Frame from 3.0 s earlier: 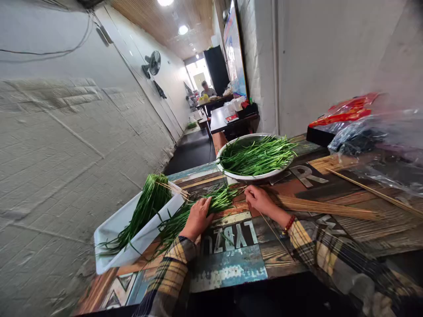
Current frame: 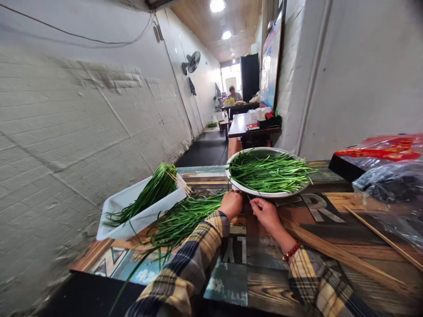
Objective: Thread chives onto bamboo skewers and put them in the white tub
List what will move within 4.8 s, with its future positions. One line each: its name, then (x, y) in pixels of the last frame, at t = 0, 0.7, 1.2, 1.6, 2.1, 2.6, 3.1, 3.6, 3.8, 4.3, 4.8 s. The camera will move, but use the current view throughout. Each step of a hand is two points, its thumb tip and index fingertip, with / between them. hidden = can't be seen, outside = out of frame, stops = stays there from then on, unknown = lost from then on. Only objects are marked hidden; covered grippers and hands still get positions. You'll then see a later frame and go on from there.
loose pile of green chives: (188, 218) (188, 218) (188, 218) (188, 218) (193, 219) (193, 219) (193, 219) (193, 219) (201, 214) stops
thin bamboo skewer: (266, 227) (268, 232) (270, 236) (270, 235) (265, 232) (264, 230) (261, 229) (259, 232) (262, 232) (262, 233) (261, 229)
left hand: (241, 200)/(243, 199) (250, 205)/(249, 208) (188, 202)/(193, 199) (216, 254)/(213, 213) (208, 226)/(203, 202) (144, 219)/(144, 206) (150, 205)/(149, 207) (160, 198)/(157, 187) (194, 207)/(193, 192) (188, 215)/(189, 204) (181, 225)/(186, 217)

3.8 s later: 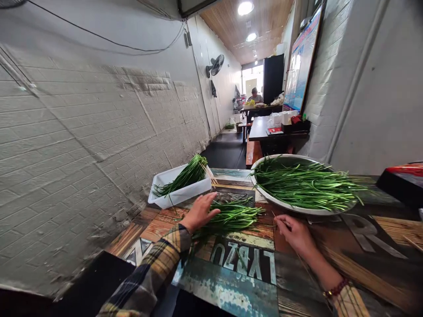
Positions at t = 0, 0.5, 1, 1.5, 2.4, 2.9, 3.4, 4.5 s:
loose pile of green chives: (225, 217) (225, 216) (226, 215) (224, 217) (213, 218) (213, 218) (213, 218) (221, 211)
thin bamboo skewer: (294, 249) (294, 250) (292, 246) (298, 257) (294, 253) (288, 250) (284, 259) (283, 252)
left hand: (218, 210)/(217, 194) (212, 216)/(212, 205) (205, 226)/(209, 218) (201, 227)/(209, 206) (241, 264)/(246, 248) unknown
right hand: (277, 220)/(274, 221) (277, 220)/(272, 221) (276, 218)/(271, 220) (278, 220)/(274, 221) (274, 217)/(270, 222) (270, 218)/(266, 221) (261, 226)/(262, 229) (261, 223)/(264, 227)

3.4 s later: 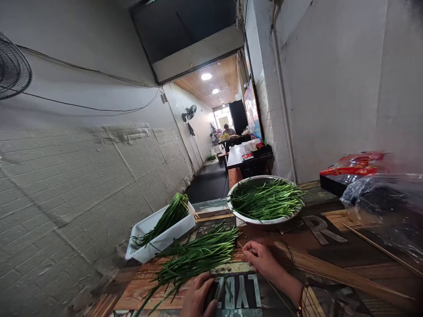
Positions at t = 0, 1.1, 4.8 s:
loose pile of green chives: (197, 255) (207, 248) (196, 255)
left hand: (215, 299)/(217, 278) (207, 259)/(209, 236) (296, 221)/(290, 201)

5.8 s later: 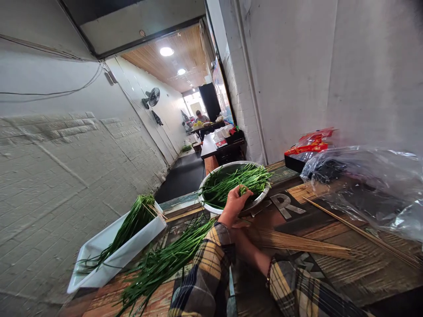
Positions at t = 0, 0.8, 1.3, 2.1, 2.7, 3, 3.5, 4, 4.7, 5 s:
bunch of long green chives: (238, 183) (231, 190) (226, 193) (226, 193) (211, 198) (207, 196) (206, 157) (184, 192) (163, 240) (153, 238)
left hand: (250, 191)/(250, 194) (213, 189)/(217, 194) (209, 194)/(214, 198) (231, 221)/(212, 198) (247, 235)/(245, 215) (255, 219)/(241, 203) (254, 222)/(241, 201) (181, 229)/(211, 199) (169, 237)/(177, 230) (173, 249)/(179, 238)
right hand: (216, 232)/(214, 230) (225, 233)/(224, 235) (232, 220)/(234, 209) (220, 203)/(222, 200) (210, 189)/(215, 187) (206, 182)/(210, 181) (205, 144)/(210, 145) (183, 175)/(190, 175) (187, 303)/(178, 259) (197, 261)/(195, 243)

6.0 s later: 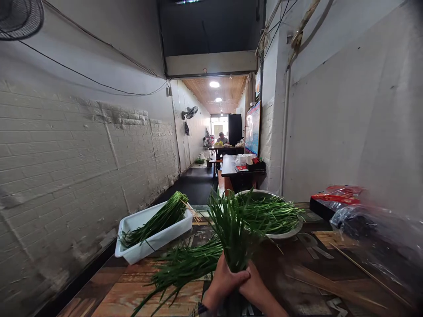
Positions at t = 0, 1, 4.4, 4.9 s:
bunch of long green chives: (233, 236) (236, 239) (174, 270) (176, 271)
right hand: (229, 277)/(229, 261) (238, 274)/(235, 264) (217, 297)/(202, 261) (218, 298)/(202, 263)

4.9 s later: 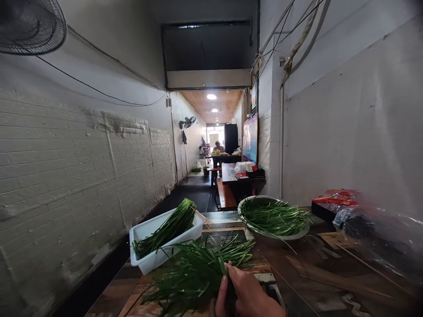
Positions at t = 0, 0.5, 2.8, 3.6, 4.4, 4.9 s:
loose pile of green chives: (230, 254) (230, 254) (230, 254) (208, 259) (215, 260) (215, 259)
bunch of long green chives: (198, 275) (197, 263) (208, 259) (212, 255) (216, 256) (217, 255)
right hand: (242, 300)/(222, 267) (231, 274)/(218, 248) outside outside outside unknown

